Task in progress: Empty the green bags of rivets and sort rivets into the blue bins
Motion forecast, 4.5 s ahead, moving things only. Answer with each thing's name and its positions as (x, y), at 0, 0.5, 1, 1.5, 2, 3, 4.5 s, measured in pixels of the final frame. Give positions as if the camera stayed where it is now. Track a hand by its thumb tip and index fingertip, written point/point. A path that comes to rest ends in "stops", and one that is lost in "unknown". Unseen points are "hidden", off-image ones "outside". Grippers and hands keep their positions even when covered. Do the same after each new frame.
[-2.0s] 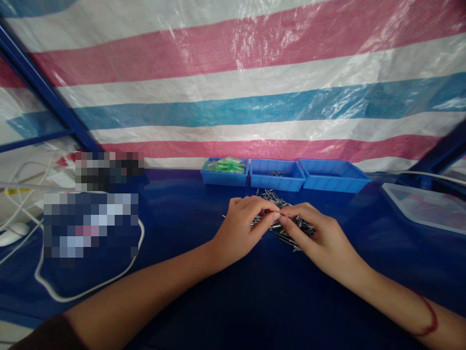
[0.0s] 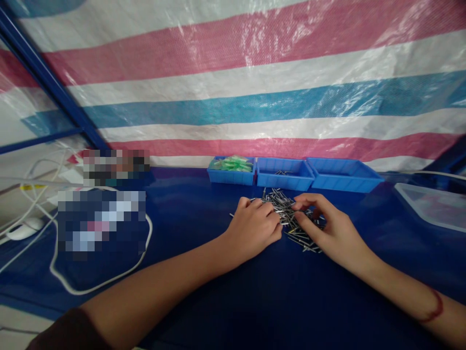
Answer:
left hand: (281, 224)/(273, 225) (277, 219)/(272, 220) (276, 220)/(270, 221) (287, 214)/(283, 216) (292, 219)/(293, 219) (294, 224)/(291, 223) (303, 244)/(312, 236)
right hand: (297, 213)/(296, 203) (297, 213)/(295, 205) (297, 213)/(296, 206) (294, 217)/(293, 210) (296, 221)/(293, 215) (298, 222)/(297, 220) (309, 202)/(306, 199)

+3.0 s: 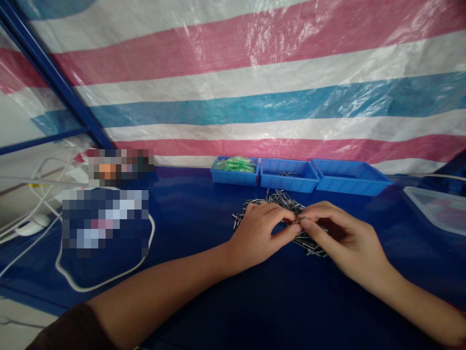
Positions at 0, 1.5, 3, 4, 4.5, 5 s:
left hand: (299, 227)/(295, 226) (308, 248)/(316, 240) (316, 237)/(314, 240) (305, 238)/(297, 234) (300, 233)/(297, 234) (299, 223)/(301, 224)
right hand: (303, 224)/(302, 223) (314, 204)/(310, 201) (311, 209)/(306, 206) (313, 208)/(308, 207) (313, 208)/(308, 206) (313, 218)/(307, 215)

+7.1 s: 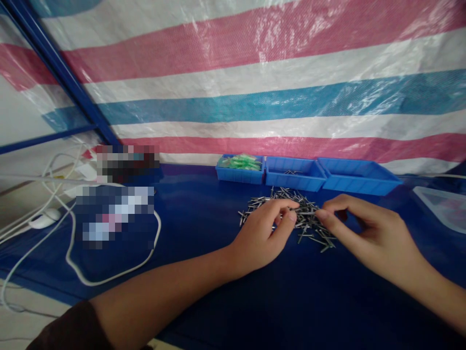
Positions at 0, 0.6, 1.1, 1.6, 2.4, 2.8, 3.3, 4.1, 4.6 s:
metal rivet: hidden hidden hidden hidden (299, 209) (303, 213) (303, 213) (302, 214) (305, 216)
left hand: (294, 216)/(300, 209) (274, 223)/(284, 222) (307, 241)/(306, 234) (309, 240)/(300, 235) (297, 214)/(299, 208) (301, 215)/(303, 213) (301, 215)/(306, 213) (297, 216)/(301, 214) (298, 216)/(302, 222)
right hand: (320, 216)/(324, 220) (306, 174)/(311, 176) (314, 202)/(311, 201) (310, 207)/(306, 206) (302, 222)/(297, 217) (299, 226)/(294, 221) (298, 226)/(295, 222) (304, 223)/(305, 214) (311, 225)/(311, 221)

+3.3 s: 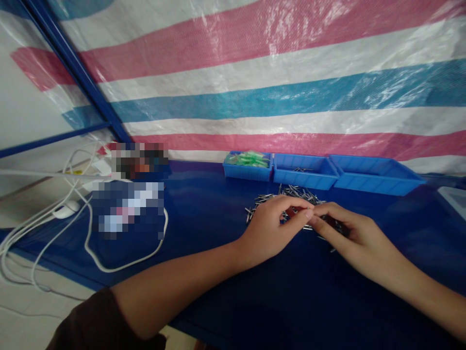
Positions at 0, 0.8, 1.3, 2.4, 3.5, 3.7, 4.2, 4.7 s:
left hand: (310, 213)/(316, 210) (306, 213)/(310, 212) (307, 214)/(311, 220) (320, 237)/(315, 238) (314, 212)/(313, 212) (312, 211)/(311, 210) (311, 211)/(311, 211) (312, 213)/(314, 215)
right hand: (308, 223)/(303, 220) (313, 221)/(315, 212) (321, 223)/(321, 219) (324, 202)/(320, 201) (313, 221)/(306, 217) (314, 220)/(309, 217) (319, 217)/(317, 208) (323, 223)/(326, 225)

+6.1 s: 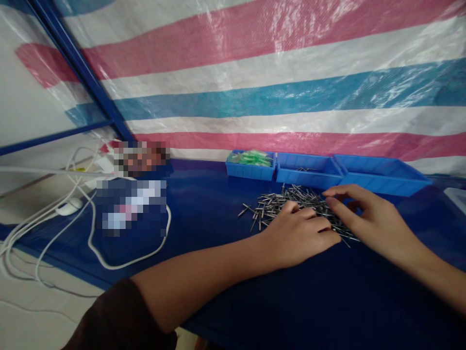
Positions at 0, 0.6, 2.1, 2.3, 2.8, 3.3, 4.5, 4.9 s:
left hand: (332, 241)/(332, 240) (319, 231)/(313, 234) (320, 211)/(320, 204) (322, 211)/(323, 208) (320, 207)/(323, 205) (318, 208)/(321, 205) (310, 222)/(321, 223) (327, 239)/(314, 234)
right hand: (328, 200)/(323, 195) (324, 204)/(320, 201) (322, 212)/(322, 210) (321, 211)/(315, 211) (318, 216)/(312, 216) (326, 213)/(328, 206) (323, 163)/(322, 164) (329, 203)/(324, 196)

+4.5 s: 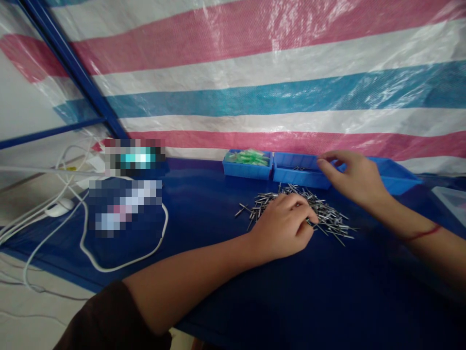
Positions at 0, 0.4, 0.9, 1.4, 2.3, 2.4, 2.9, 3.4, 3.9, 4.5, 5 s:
metal rivet: hidden hidden hidden (314, 205) (314, 205) (314, 204) (316, 191) hidden hidden hidden hidden
left hand: (305, 221)/(316, 222) (322, 238)/(309, 232) (317, 229)/(305, 227) (312, 206)/(312, 208) (313, 209)/(311, 209) (312, 208)/(310, 208) (312, 210)/(307, 203) (320, 237)/(322, 232) (323, 238)/(318, 233) (316, 210)/(318, 210) (317, 208)/(320, 205)
right hand: (318, 163)/(317, 164) (323, 202)/(319, 196) (319, 207)/(313, 202) (316, 214)/(314, 210) (318, 209)/(316, 204) (317, 210)/(314, 204) (323, 196)/(318, 196) (306, 165)/(308, 167) (320, 203)/(316, 199) (320, 213)/(317, 209) (321, 212)/(319, 209)

